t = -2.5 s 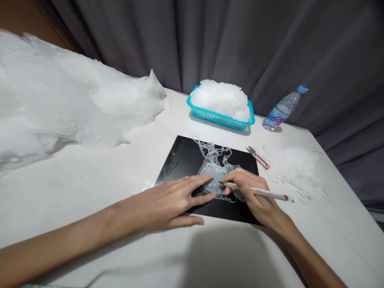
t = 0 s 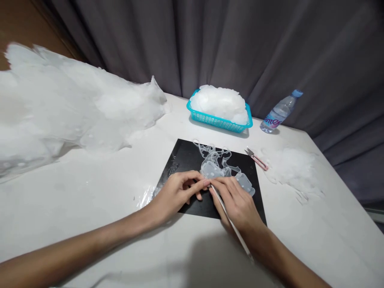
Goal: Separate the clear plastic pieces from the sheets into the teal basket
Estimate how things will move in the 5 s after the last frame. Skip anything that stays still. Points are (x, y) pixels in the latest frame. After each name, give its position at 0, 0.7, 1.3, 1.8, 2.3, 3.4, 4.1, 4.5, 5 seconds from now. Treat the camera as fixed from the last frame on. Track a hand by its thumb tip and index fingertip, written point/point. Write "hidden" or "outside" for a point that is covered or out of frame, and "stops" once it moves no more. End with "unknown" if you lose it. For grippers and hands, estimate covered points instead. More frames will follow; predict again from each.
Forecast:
white craft knife: (231, 222) (245, 215) (229, 206) (233, 178) (237, 189) (242, 189) (247, 199) (241, 186) (223, 195)
clear square plastic piece: (211, 171) (209, 168) (202, 195) (211, 192) (201, 188) (200, 181) (203, 195) (202, 190) (201, 187)
stringy clear plastic trim scrap: (223, 159) (223, 160) (212, 159) (216, 164) (215, 159) (219, 163) (217, 164) (221, 169) (216, 164)
left hand: (212, 183)/(208, 192) (204, 167)/(202, 183) (212, 184)/(209, 193) (205, 195)/(217, 193) (209, 178)/(202, 178) (209, 180)/(203, 177) (217, 196)/(206, 186) (211, 192)/(205, 184) (208, 189)/(202, 184)
right hand: (213, 192)/(205, 185) (219, 192)/(209, 182) (214, 180)/(209, 182) (228, 162)/(229, 169) (215, 177)/(212, 182) (220, 174)/(218, 182) (220, 183)/(218, 188) (230, 168)/(229, 170) (216, 181)/(215, 171)

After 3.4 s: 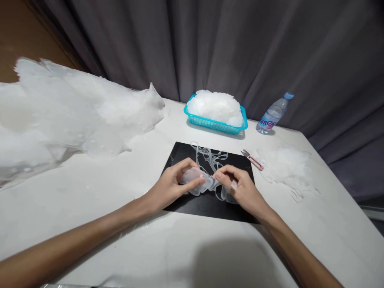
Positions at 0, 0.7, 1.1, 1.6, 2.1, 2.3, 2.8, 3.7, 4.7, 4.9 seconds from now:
white craft knife: (233, 187) (236, 196) (232, 184) (217, 194) (235, 183) (225, 183) (273, 159) (215, 179) (208, 178) (208, 178)
pink thread snips: (253, 160) (253, 160) (253, 160) (253, 160) (253, 160) (253, 160) (253, 160) (253, 160) (238, 160) (222, 180)
clear square plastic piece: (197, 182) (199, 194) (198, 190) (197, 187) (196, 188) (198, 189) (194, 190) (186, 185) stops
stringy clear plastic trim scrap: (215, 164) (213, 165) (218, 170) (213, 165) (226, 163) (220, 163) (251, 152) hidden hidden hidden
left hand: (205, 181)/(199, 178) (212, 195)/(202, 186) (206, 191)/(201, 184) (203, 189)/(197, 184) (199, 190)/(196, 186) (201, 193)/(196, 188) (204, 194)/(194, 183) (199, 186)/(200, 187) (201, 190)/(197, 190) (199, 190)/(199, 190)
right hand: (215, 174)/(214, 182) (215, 183)/(213, 188) (226, 168)/(225, 170) (212, 182)/(212, 172) (234, 165)/(234, 165) (222, 169)/(225, 156) (266, 148)/(265, 149) (218, 185)/(222, 176) (242, 160)/(238, 165) (224, 182)/(219, 183)

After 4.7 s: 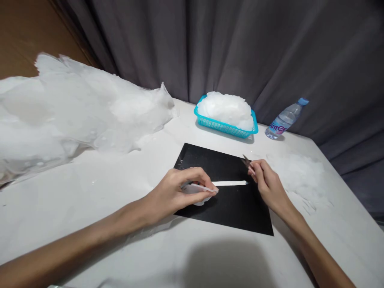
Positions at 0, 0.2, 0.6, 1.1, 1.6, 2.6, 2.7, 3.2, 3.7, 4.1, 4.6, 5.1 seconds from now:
white craft knife: (230, 183) (230, 183) (230, 183) (230, 183) (230, 183) (230, 183) (230, 183) (230, 183) (230, 183) (230, 183) (230, 183) (230, 171)
pink thread snips: (250, 165) (235, 184) (227, 190) (225, 191) (225, 192) (225, 192) (226, 192) (254, 160) (254, 159) (253, 160) (254, 165) (256, 165)
clear square plastic piece: (200, 193) (200, 190) (199, 192) (201, 195) (202, 196) (203, 197) (203, 197) (202, 192) (207, 189) (208, 186) (204, 179) (204, 109)
left hand: (215, 194)/(210, 194) (213, 195)/(211, 194) (209, 194)/(211, 194) (207, 196)/(213, 197) (208, 199)/(214, 199) (210, 198)/(214, 199) (210, 198)/(214, 199) (216, 183)/(212, 183) (199, 153)/(218, 176) (193, 149)/(214, 165) (195, 151)/(209, 161) (213, 103)/(209, 104)
right hand: (255, 164)/(249, 170) (237, 188)/(230, 188) (233, 193)/(221, 194) (232, 195)/(220, 193) (232, 196)/(220, 196) (232, 196)/(219, 190) (233, 195)/(220, 190) (253, 161)/(248, 159) (255, 161)/(251, 153) (255, 162)/(250, 156) (246, 167)/(245, 155) (230, 178)/(228, 177)

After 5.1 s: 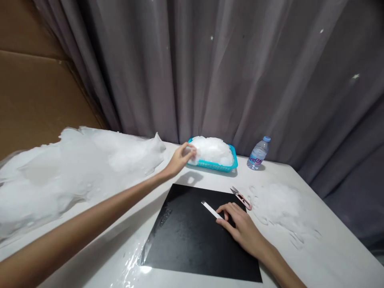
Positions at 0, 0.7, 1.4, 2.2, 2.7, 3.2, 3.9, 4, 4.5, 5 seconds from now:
white craft knife: (212, 211) (216, 208) (217, 210) (221, 211) (231, 205) (231, 205) hidden hidden hidden hidden
clear molded plastic sheet: hidden (83, 158) (81, 173) (139, 170) (168, 219) (166, 220) (195, 218) (190, 223) (195, 231) (191, 236)
left hand: (198, 150)/(195, 150) (155, 165)/(152, 153) (90, 159)/(65, 141) (118, 122)/(126, 127) (182, 186)/(182, 191) (184, 201)/(191, 185) (192, 202)/(187, 193) (188, 193)/(180, 201) (191, 184)/(195, 184) (184, 181)/(182, 181)
right hand: (219, 218)/(218, 217) (222, 215)/(223, 216) (223, 215)/(222, 215) (226, 217)/(225, 215) (220, 212)/(215, 206) (187, 197)/(194, 196) (199, 181)/(211, 173) (204, 189)/(218, 176) (206, 192)/(202, 182) (204, 188)/(202, 192)

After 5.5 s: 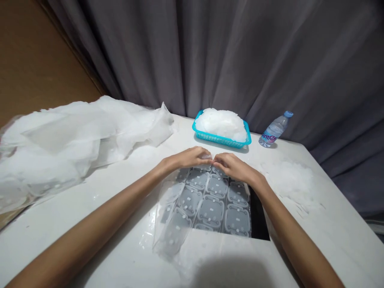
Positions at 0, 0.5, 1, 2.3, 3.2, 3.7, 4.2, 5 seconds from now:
pink thread snips: (253, 172) (253, 172) (253, 172) (253, 172) (253, 172) (253, 169) (264, 167) (227, 200)
left hand: (215, 162)/(210, 164) (212, 160)/(208, 162) (209, 158)/(210, 153) (208, 184)/(213, 169) (206, 193)/(210, 166) (204, 180)/(204, 159) (189, 249)/(199, 210) (186, 208)/(184, 216)
right hand: (214, 163)/(214, 167) (215, 170)/(215, 174) (220, 164)/(217, 165) (222, 179)/(219, 181) (214, 169)/(213, 169) (253, 172)/(255, 173) (266, 169)/(264, 165) (220, 204)/(221, 197)

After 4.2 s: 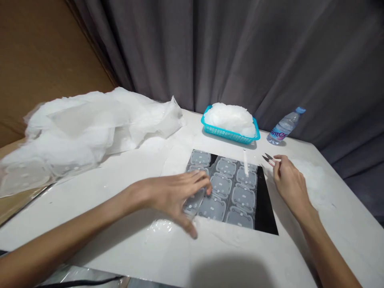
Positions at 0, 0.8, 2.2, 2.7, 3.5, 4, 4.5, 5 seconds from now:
pink thread snips: (272, 161) (236, 187) (206, 234) (197, 229) (199, 221) (198, 223) (199, 221) (197, 234)
clear molded plastic sheet: (211, 192) (212, 189) (210, 186) (208, 185) stops
left hand: (197, 233)/(207, 198) (195, 195)/(192, 202) (193, 204)/(191, 210) (190, 197)/(190, 204) (190, 200)/(186, 208) stops
right hand: (275, 164)/(272, 160) (230, 191)/(230, 186) (198, 235)/(203, 226) (192, 230)/(197, 220) (193, 224)/(195, 214) (191, 227)/(195, 219) (193, 223)/(193, 217) (191, 235)/(192, 229)

